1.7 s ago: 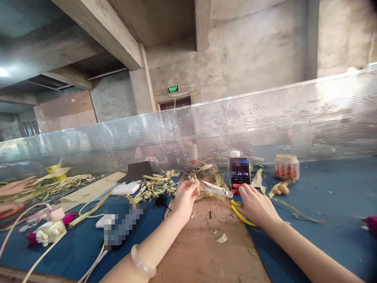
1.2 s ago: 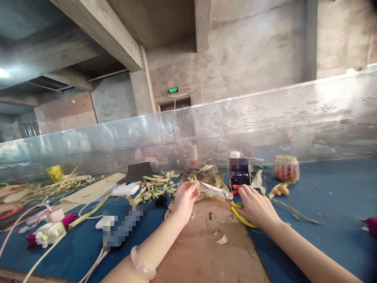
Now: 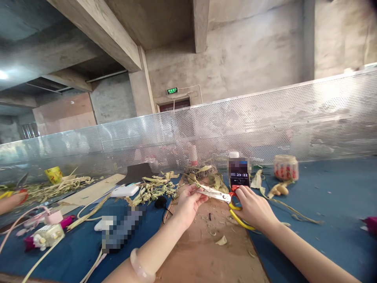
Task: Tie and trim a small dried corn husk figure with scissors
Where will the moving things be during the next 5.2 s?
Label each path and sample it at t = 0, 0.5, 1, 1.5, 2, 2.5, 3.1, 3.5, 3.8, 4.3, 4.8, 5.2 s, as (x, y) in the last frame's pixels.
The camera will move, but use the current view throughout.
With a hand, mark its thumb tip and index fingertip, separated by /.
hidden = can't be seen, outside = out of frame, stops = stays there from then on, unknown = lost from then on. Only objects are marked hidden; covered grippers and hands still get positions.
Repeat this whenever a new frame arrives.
scissors with yellow and red handles: (227, 198) (227, 197) (227, 197) (234, 188) (232, 193) (231, 195) (232, 194) (232, 194) (232, 192) (231, 194) stops
small thin corn husk figure: (197, 189) (198, 189) (197, 189) (202, 190) (202, 190) (199, 185) (200, 185) (200, 185) (205, 189) stops
left hand: (204, 191)/(199, 187) (204, 191)/(201, 189) (203, 190)/(201, 188) (202, 187)/(200, 187) (202, 187)/(200, 187) (200, 186)/(200, 186) (200, 186)/(200, 186) (202, 188)/(202, 188) (208, 192)/(206, 191) (211, 194)/(209, 192) stops
right hand: (235, 203)/(235, 196) (236, 202)/(236, 198) (237, 201)/(237, 198) (241, 196)/(242, 192) (239, 200)/(240, 193) (240, 200)/(241, 195) (240, 199)/(241, 193) (240, 199)/(241, 193) (241, 198)/(242, 193) (240, 200)/(239, 194) stops

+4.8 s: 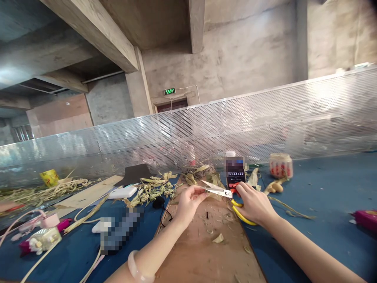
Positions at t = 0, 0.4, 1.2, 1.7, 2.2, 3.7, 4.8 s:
scissors with yellow and red handles: (228, 194) (227, 194) (227, 194) (229, 193) (227, 195) (230, 189) (231, 187)
left hand: (208, 194)/(207, 191) (208, 194)/(207, 192) (208, 194)/(206, 191) (202, 192)/(203, 189) (201, 193)/(203, 190) (200, 187)/(199, 186) (201, 190)/(199, 188)

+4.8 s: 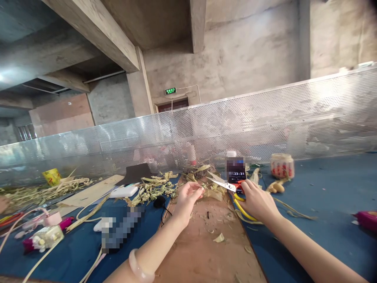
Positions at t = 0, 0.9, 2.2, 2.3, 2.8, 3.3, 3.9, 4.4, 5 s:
scissors with yellow and red handles: (232, 187) (231, 189) (227, 196) stops
right hand: (238, 195)/(241, 191) (237, 196)/(240, 191) (235, 204)/(236, 200) (235, 203)/(236, 199) (235, 203)/(236, 199) (235, 201)/(237, 199) (235, 203)/(236, 200) stops

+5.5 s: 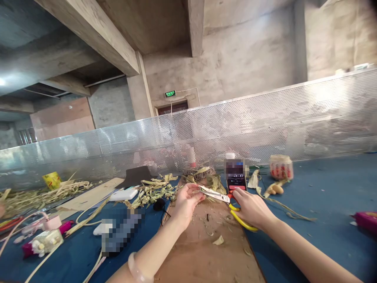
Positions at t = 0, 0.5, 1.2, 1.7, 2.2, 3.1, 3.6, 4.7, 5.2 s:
scissors with yellow and red handles: (226, 199) (229, 193) (226, 198) (226, 198) (226, 198) (226, 199) (226, 198) (230, 193) (230, 195)
left hand: (203, 194)/(197, 187) (202, 193)/(197, 186) (202, 193)/(199, 185) (203, 194)/(202, 187) (202, 194)/(198, 182) (203, 195)/(199, 182) (202, 194)/(198, 181) (150, 186)/(149, 183) (153, 193)/(156, 193)
right hand: (234, 205)/(236, 202) (232, 200)/(236, 198) (230, 204)/(234, 203) (231, 205)/(235, 203) (231, 204)/(236, 202) (231, 204)/(236, 201) (235, 205)/(236, 200) (235, 199)/(238, 194) (236, 202)/(237, 196)

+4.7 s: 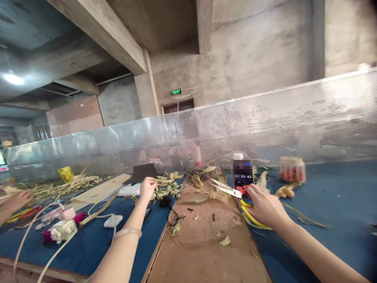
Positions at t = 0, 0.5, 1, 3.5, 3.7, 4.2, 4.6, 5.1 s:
small knotted corn husk figure: hidden hidden hidden hidden (168, 167) (217, 199) (216, 199) (212, 193)
left hand: (157, 183)/(155, 180) (159, 190)/(162, 190) (158, 196)/(162, 196) (155, 179)/(157, 177) (168, 172)/(170, 168) (217, 203)/(224, 198) (218, 205)/(219, 198) (212, 199)/(210, 188)

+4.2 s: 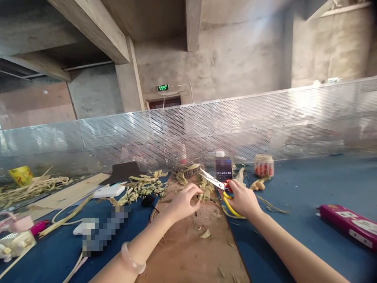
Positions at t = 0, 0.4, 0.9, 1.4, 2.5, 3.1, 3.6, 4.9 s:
scissors with yellow and red handles: (223, 186) (224, 187) (224, 185) (220, 190) (218, 195) (216, 195) stops
small knotted corn husk figure: (200, 196) (199, 196) (195, 191) (185, 182) (186, 180) (184, 179) stops
left hand: (199, 200)/(206, 195) (201, 202)/(202, 195) (195, 196)/(194, 186) (185, 186)/(184, 176) (183, 184)/(182, 173) (181, 183)/(179, 173) (181, 185)/(178, 175) (181, 187)/(178, 176)
right hand: (224, 192)/(229, 191) (223, 191)/(230, 193) (222, 191)/(230, 194) (223, 197)/(227, 195) (221, 200)/(225, 195) (219, 200)/(223, 197) (219, 203)/(221, 199) (219, 203)/(221, 199)

